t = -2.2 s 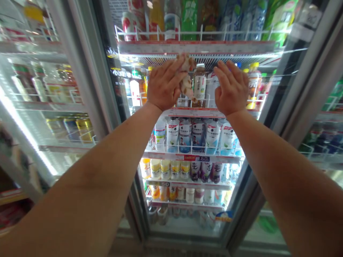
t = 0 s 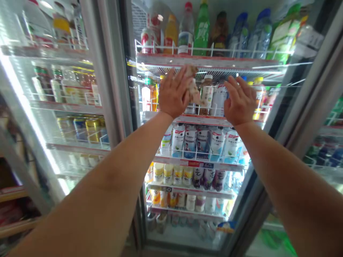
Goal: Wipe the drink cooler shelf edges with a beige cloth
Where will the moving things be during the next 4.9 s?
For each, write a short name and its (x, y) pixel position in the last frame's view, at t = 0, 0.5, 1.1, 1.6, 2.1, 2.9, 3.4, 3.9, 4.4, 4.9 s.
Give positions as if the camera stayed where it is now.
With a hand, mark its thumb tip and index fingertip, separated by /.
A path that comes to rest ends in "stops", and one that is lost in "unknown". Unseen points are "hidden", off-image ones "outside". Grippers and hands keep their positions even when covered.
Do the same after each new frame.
beige cloth: (191, 83) (187, 83) (195, 84) (226, 77) (226, 69) (226, 68) (247, 67) (243, 70) (227, 72) (229, 49)
left hand: (187, 93)/(194, 80) (183, 86)/(182, 82) (179, 85)/(178, 76) (168, 66)/(161, 40) (165, 65)/(163, 42) unknown
right hand: (229, 99)/(224, 82) (187, 113)/(183, 91) (203, 92)/(197, 87) (228, 84)/(228, 65) (228, 84)/(225, 68) (233, 85)/(224, 65) (244, 81)/(242, 57) (240, 86)/(241, 62) (230, 85)/(226, 67) (228, 65)/(219, 47)

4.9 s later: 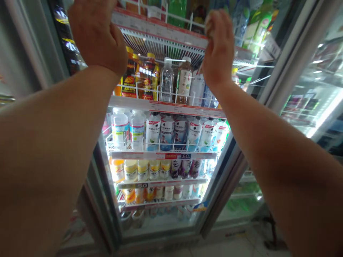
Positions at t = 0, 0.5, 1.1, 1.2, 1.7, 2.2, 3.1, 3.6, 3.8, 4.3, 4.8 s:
beige cloth: (210, 25) (204, 39) (227, 42) (221, 42) (206, 47) (201, 49) (221, 45) (173, 117) (211, 86) (212, 87) (196, 90)
left hand: (113, 27)/outside (113, 26)/outside (117, 25)/outside (114, 23)/outside (100, 24)/outside (100, 25)/outside (112, 37)/(114, 1) (150, 105)/(154, 83) stops
right hand: (207, 46)/(198, 19) (214, 55)/(209, 32) (226, 57)/(232, 28) (221, 56)/(222, 28) (208, 60)/(207, 36) (203, 64)/(199, 40) (217, 58)/(224, 32) (182, 122)/(168, 116) (209, 99)/(208, 80) (213, 98)/(214, 78) (198, 103)/(193, 86)

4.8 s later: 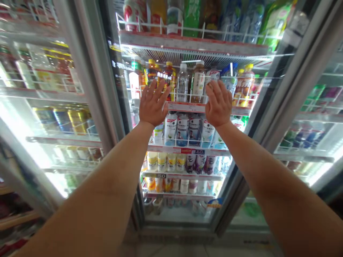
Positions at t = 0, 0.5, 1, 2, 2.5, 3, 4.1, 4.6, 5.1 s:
beige cloth: (208, 89) (205, 94) (202, 93) (215, 90) (202, 97) (199, 99) (211, 96) (198, 102) (207, 99)
right hand: (210, 101)/(205, 86) (207, 103)/(202, 90) (207, 104)/(200, 90) (216, 100)/(214, 84) (205, 106)/(200, 92) (202, 107)/(195, 96) (208, 105)/(210, 90) (201, 110)/(199, 97) (200, 109)/(206, 91)

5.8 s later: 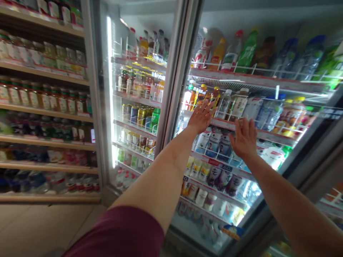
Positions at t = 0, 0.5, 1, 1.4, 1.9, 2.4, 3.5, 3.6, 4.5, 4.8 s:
beige cloth: (237, 125) (255, 129) (233, 134) (241, 131) (258, 138) (270, 141) (262, 141) (248, 142) (272, 108) (267, 109)
left hand: (210, 118)/(216, 109) (191, 139)/(202, 129) (187, 138)/(198, 131) (193, 135)/(197, 125) (193, 136)/(195, 126) (194, 136)/(195, 125) (193, 137)/(194, 125) (193, 137)/(195, 125) (193, 136)/(191, 126) (198, 128)/(194, 118)
right hand: (230, 134)/(238, 120) (259, 141)/(254, 126) (238, 142)/(231, 130) (245, 138)/(239, 128) (260, 148)/(258, 136) (271, 151)/(269, 138) (259, 150)/(264, 139) (247, 151)/(245, 140) (266, 119)/(272, 106) (260, 119)/(268, 105)

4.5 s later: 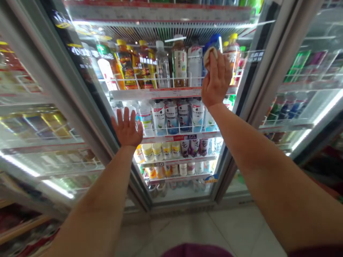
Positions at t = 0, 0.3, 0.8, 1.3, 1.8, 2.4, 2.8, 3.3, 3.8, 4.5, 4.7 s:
beige cloth: (210, 58) (205, 60) (212, 58) (207, 62) (193, 71) (206, 67) (207, 67) (204, 65) (199, 56) (190, 43) (209, 32)
left hand: (141, 124)/(134, 112) (140, 112)/(129, 101) (161, 91)/(157, 91) (161, 90)/(155, 78) (160, 90)/(155, 69) (159, 90)/(157, 69) (162, 91)/(157, 70) (164, 92)/(158, 70) (163, 93)/(157, 71) (160, 94)/(160, 71) (160, 93)/(160, 72)
right hand: (207, 74)/(209, 55) (201, 77)/(205, 55) (212, 72)/(215, 54) (209, 75)/(209, 57) (199, 83)/(191, 67) (210, 77)/(209, 59) (211, 77)/(211, 59) (207, 79)/(205, 59) (225, 31)/(223, 16) (195, 57)/(190, 34) (209, 48)/(210, 23)

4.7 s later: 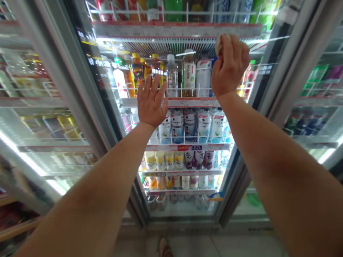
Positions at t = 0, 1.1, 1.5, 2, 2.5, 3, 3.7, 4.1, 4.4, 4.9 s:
beige cloth: (220, 46) (197, 53) (208, 36) (212, 39) (227, 27) (210, 41) (217, 36) (219, 36) (211, 42) (218, 40)
left hand: (168, 103)/(169, 82) (178, 65)/(182, 28) (176, 62)/(184, 29) (175, 59)/(180, 29) (174, 59)/(180, 30) (175, 61)/(182, 30) (174, 63)/(183, 32) (175, 64)/(184, 32) (174, 61)/(183, 33) (175, 61)/(181, 33)
right hand: (219, 60)/(221, 38) (205, 63)/(192, 51) (210, 50)/(203, 28) (216, 49)/(208, 27) (226, 42)/(224, 17) (212, 52)/(204, 31) (215, 52)/(211, 27) (217, 52)/(213, 29) (212, 56)/(205, 35) (218, 54)/(214, 29)

